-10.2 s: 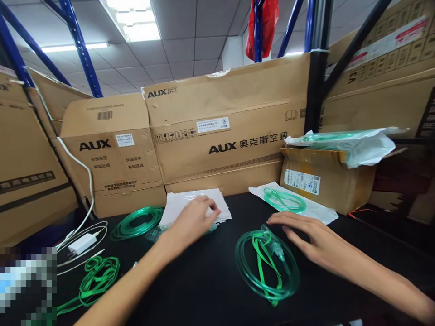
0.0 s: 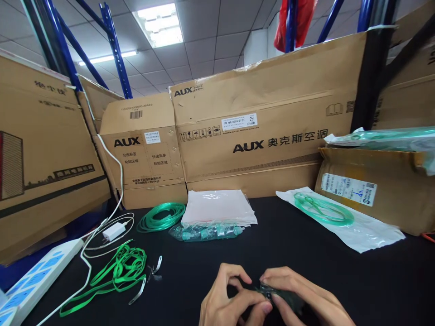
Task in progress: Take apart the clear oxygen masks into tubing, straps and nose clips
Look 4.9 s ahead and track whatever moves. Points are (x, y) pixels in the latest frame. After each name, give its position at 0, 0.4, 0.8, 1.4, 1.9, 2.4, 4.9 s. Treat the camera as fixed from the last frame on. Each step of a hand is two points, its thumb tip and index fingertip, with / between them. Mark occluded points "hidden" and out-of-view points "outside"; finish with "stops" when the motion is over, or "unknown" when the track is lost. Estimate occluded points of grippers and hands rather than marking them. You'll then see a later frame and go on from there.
white plastic pouch: (338, 218) (338, 218) (338, 218) (338, 218) (338, 218) (338, 218) (335, 251)
clear green oxygen mask: (275, 296) (279, 300) (281, 296) (279, 292) (276, 286) (259, 249) hidden
coiled green tubing: (324, 210) (324, 210) (324, 210) (324, 210) (324, 210) (324, 210) (338, 260)
green elastic strap: (309, 204) (309, 204) (309, 204) (309, 204) (309, 204) (309, 204) (300, 244)
curved metal nose clip: (264, 291) (262, 293) (262, 286) (267, 285) (227, 293) hidden (168, 278)
left hand: (258, 298)/(262, 307) (261, 298)/(264, 303) (262, 295)/(262, 301) (264, 300)/(263, 302) (222, 295)/(223, 297) (181, 284)/(189, 268) (254, 227)/(257, 230)

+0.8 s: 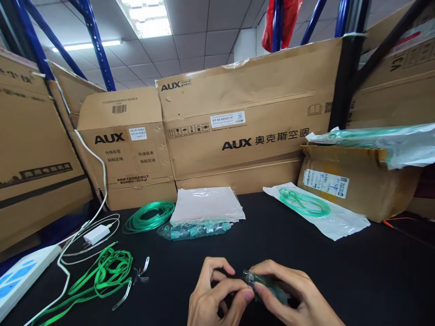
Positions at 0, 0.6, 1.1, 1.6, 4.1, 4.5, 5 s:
white plastic pouch: (314, 209) (314, 209) (314, 209) (314, 209) (315, 242) (269, 235) (213, 202)
clear green oxygen mask: (265, 286) (264, 282) (261, 277) (247, 243) hidden hidden hidden
clear green oxygen mask: hidden hidden hidden hidden (291, 245) (299, 251) (309, 258)
coiled green tubing: (304, 202) (304, 202) (304, 202) (304, 202) (318, 250) (313, 259) (307, 272)
green elastic strap: (292, 197) (292, 197) (292, 197) (292, 197) (284, 236) (286, 243) (288, 253)
curved metal nose clip: (249, 278) (253, 277) (216, 288) hidden (156, 278) stops
left hand: (247, 287)/(249, 293) (249, 291)/(249, 294) (209, 290)/(211, 292) (168, 283)/(178, 266) (241, 222)/(245, 225) (219, 202)/(217, 207) (197, 192)/(195, 184)
right hand: (253, 281)/(249, 285) (254, 281)/(250, 280) (254, 278)/(244, 270) (249, 249)/(239, 234) unknown

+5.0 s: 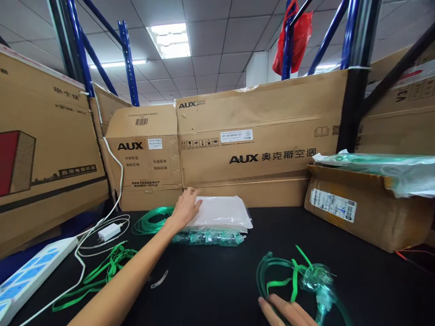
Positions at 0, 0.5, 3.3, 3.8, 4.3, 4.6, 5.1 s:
clear green oxygen mask: (307, 278) (317, 287) hidden (252, 273) (250, 281) (252, 292) (256, 286)
coiled green tubing: (306, 294) (300, 305) (158, 218) stops
green elastic strap: (289, 273) (291, 282) hidden (241, 287) (236, 291) (233, 288) (238, 283)
left hand: (203, 202)/(202, 193) (219, 213)/(219, 208) (163, 217)/(163, 212) (251, 284)/(255, 298) (234, 283)/(243, 304) (234, 284)/(239, 300) (233, 283)/(239, 284)

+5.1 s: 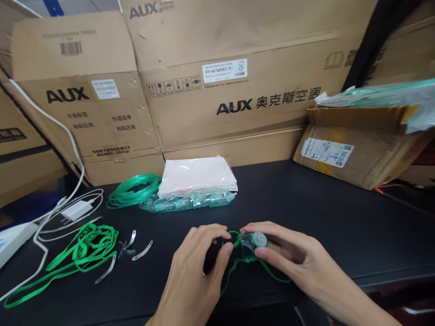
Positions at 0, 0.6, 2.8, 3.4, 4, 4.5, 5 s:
clear green oxygen mask: (253, 244) (253, 249) (257, 230) (254, 264) (250, 253) (242, 253) (250, 255)
green elastic strap: (235, 251) (242, 253) (85, 248) (56, 266) stops
curved metal nose clip: hidden hidden hidden (243, 241) (238, 250) (234, 252) (239, 248)
left hand: (226, 244)/(233, 244) (233, 254)/(239, 255) (100, 214)/(93, 218) (257, 245)/(246, 241) (236, 249)/(246, 254) (229, 252)/(242, 251) (240, 258)/(239, 254)
right hand: (252, 246)/(242, 233) (250, 258)/(248, 245) (257, 238)/(251, 218) (269, 271)/(241, 265) (246, 257)/(232, 239) (243, 255)/(230, 237) (245, 246)/(234, 234)

